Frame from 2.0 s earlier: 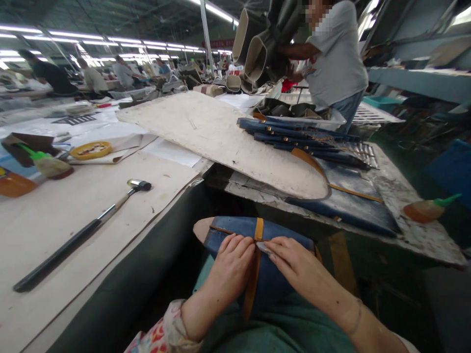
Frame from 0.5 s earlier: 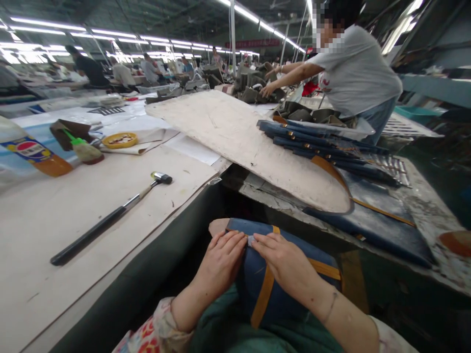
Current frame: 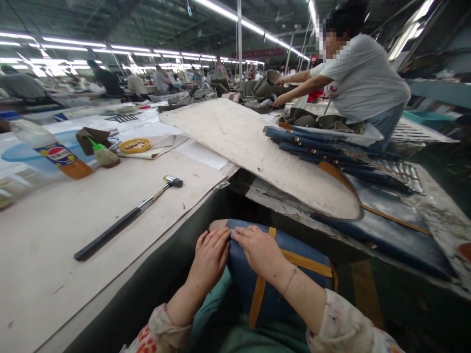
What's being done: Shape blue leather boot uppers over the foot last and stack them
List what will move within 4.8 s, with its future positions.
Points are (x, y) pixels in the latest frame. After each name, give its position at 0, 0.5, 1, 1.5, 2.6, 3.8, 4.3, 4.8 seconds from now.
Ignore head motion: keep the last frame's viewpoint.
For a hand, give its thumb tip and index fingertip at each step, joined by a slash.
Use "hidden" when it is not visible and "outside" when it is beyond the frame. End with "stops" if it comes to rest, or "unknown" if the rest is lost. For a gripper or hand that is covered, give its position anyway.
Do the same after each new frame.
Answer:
black-handled mallet: (135, 212) (135, 212) (135, 212) (135, 212) (236, 281) (232, 268) (194, 240) (149, 207)
small pale scraper tool: (234, 234) (250, 240) (301, 270) (335, 257) (320, 280) (327, 289) (363, 275) (359, 275)
blue leather upper with yellow strips: (268, 273) (275, 278) (281, 280) (284, 280) (286, 280) (288, 277) (286, 276) (292, 271)
left hand: (227, 244)/(233, 232) (237, 252)/(242, 237) (239, 252)/(242, 235) (175, 224)/(172, 210) (231, 294)/(228, 303) (234, 285)/(234, 270) unknown
right hand: (242, 242)/(232, 235) (261, 250)/(247, 241) (323, 296)/(298, 274) (360, 283)/(341, 259) (334, 303)/(320, 279) (347, 316)/(330, 289) (356, 279)/(344, 283) (346, 273)/(337, 281)

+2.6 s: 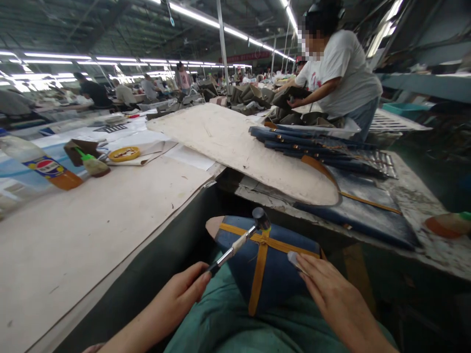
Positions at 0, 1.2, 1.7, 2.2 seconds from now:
black-handled mallet: (217, 265) (216, 255) (178, 232) (134, 205)
small pale scraper tool: (294, 258) (299, 265) (329, 250) (326, 250)
blue leather upper with yellow strips: (263, 261) (264, 257) (264, 258) (267, 251)
left hand: (211, 273)/(211, 284) (216, 268)/(218, 258) unknown
right hand: (304, 275)/(295, 258) (314, 285)/(302, 264) (322, 253)/(316, 260) (314, 249)/(310, 258)

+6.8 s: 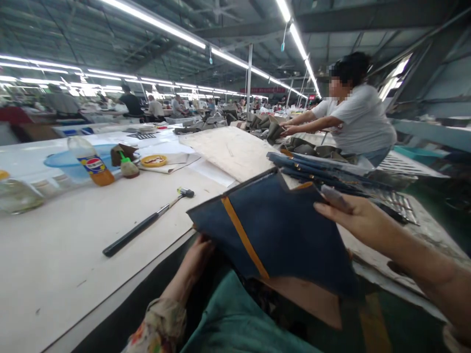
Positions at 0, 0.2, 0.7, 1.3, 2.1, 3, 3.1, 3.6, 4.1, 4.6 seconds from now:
small pale scraper tool: hidden hidden (370, 280) (361, 347) (358, 352) (344, 294) (343, 296) (304, 276) (296, 275) (293, 274)
blue leather upper with yellow strips: (269, 230) (289, 269) (289, 286) (290, 294) (281, 283) (281, 283) (283, 284) (288, 288) (287, 292) (288, 293)
left hand: (216, 240)/(215, 230) (243, 280)/(244, 268) (230, 243)/(232, 234) (298, 284)/(309, 273) (319, 301)/(326, 290) (326, 302)/(333, 292) (324, 301)/(331, 291) (291, 279)/(300, 273) (273, 286)/(286, 271) (278, 277)/(284, 270)

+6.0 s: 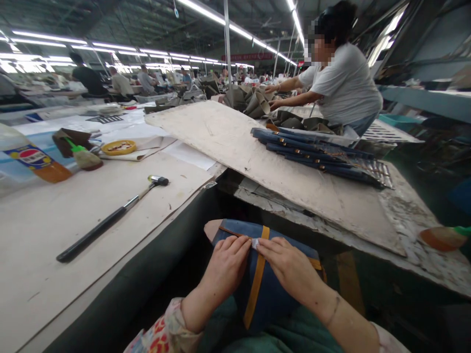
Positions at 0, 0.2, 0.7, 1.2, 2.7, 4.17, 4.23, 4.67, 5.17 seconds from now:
black-handled mallet: (121, 211) (121, 211) (121, 211) (121, 211) (121, 211) hidden hidden (209, 268) (206, 269)
small pale scraper tool: (256, 243) (250, 240) (223, 231) (239, 240) (280, 251) (297, 268) stops
left hand: (245, 255)/(253, 242) (239, 252)/(247, 240) (215, 240)/(220, 231) (216, 241)/(217, 228) (259, 253)/(269, 245) unknown
right hand: (272, 256)/(255, 248) (265, 252)/(249, 244) (232, 240)/(221, 233) (254, 251)/(238, 244) (294, 268)/(281, 254) (311, 294)/(298, 271) stops

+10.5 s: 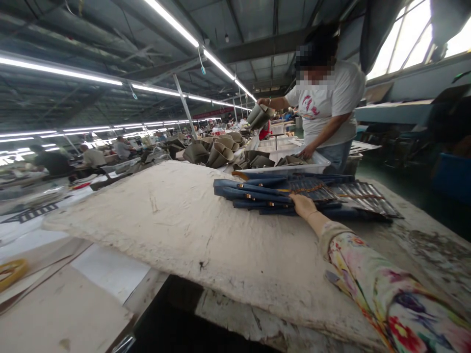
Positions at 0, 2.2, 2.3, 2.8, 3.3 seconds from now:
stack of blue leather uppers: (302, 196) (300, 278) (303, 284) (303, 320) (342, 317)
blue leather upper with yellow strips: hidden (297, 271) (300, 275) (296, 304) (310, 318)
right hand: (290, 205)/(290, 199) outside/(352, 327) outside outside (338, 351)/(328, 320)

